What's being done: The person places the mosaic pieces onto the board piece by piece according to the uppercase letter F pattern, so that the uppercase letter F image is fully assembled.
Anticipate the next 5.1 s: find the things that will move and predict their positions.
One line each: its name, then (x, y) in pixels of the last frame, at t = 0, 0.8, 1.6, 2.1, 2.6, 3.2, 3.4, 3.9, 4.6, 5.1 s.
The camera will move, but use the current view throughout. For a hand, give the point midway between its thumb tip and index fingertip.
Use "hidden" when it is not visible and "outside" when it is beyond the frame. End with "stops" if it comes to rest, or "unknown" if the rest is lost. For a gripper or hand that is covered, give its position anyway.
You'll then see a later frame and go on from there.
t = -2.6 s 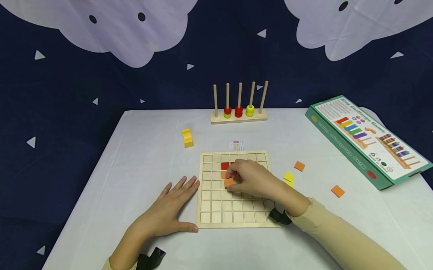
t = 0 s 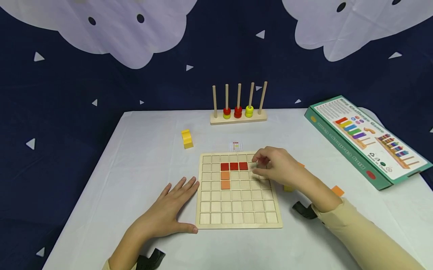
orange square tile: (302, 165) hidden (299, 165) (299, 164) (298, 165) (281, 168) (270, 173) (249, 184) (232, 193) (226, 195)
right hand: (255, 168) (292, 161) (298, 167) (298, 166) (297, 167) (280, 171) (271, 175) (250, 186) (231, 196) (227, 198)

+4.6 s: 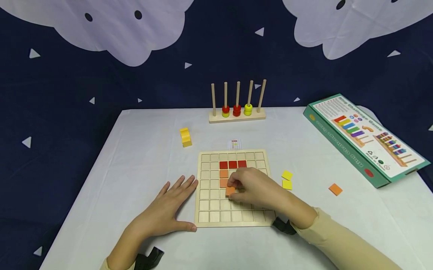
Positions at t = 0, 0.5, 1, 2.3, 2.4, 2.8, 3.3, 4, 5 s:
right hand: (230, 195) (225, 197) (225, 197) (239, 191) (245, 188) (277, 183) (306, 187) (328, 195) (338, 194)

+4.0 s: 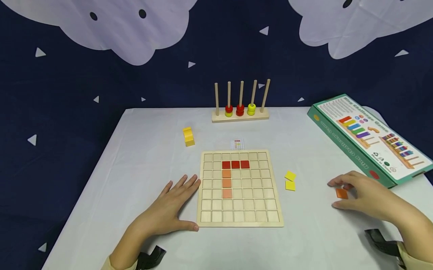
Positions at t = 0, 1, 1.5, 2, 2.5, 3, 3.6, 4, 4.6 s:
orange square tile: (342, 194) (341, 193) (335, 191) (318, 185) (290, 179) (261, 185) (240, 191) (232, 195) (229, 200)
right hand: (332, 197) (343, 195) (335, 193) (319, 187) (292, 182) (264, 187) (242, 193) (235, 198) (231, 203)

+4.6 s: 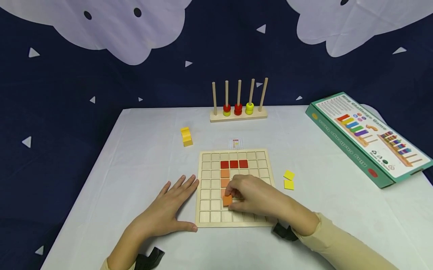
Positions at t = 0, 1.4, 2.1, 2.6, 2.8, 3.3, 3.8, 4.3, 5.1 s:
right hand: (229, 203) (229, 207) (231, 203) (249, 182) (261, 175) (285, 174) (288, 174) stops

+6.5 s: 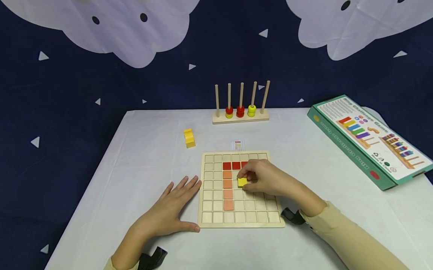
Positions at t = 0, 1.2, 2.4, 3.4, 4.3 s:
right hand: (243, 185) (237, 187) (271, 182) (291, 188) (292, 187)

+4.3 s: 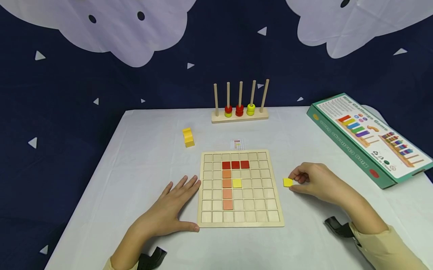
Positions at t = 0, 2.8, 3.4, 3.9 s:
yellow square tile: (288, 182) (247, 182) stops
right hand: (291, 186) (251, 185) stops

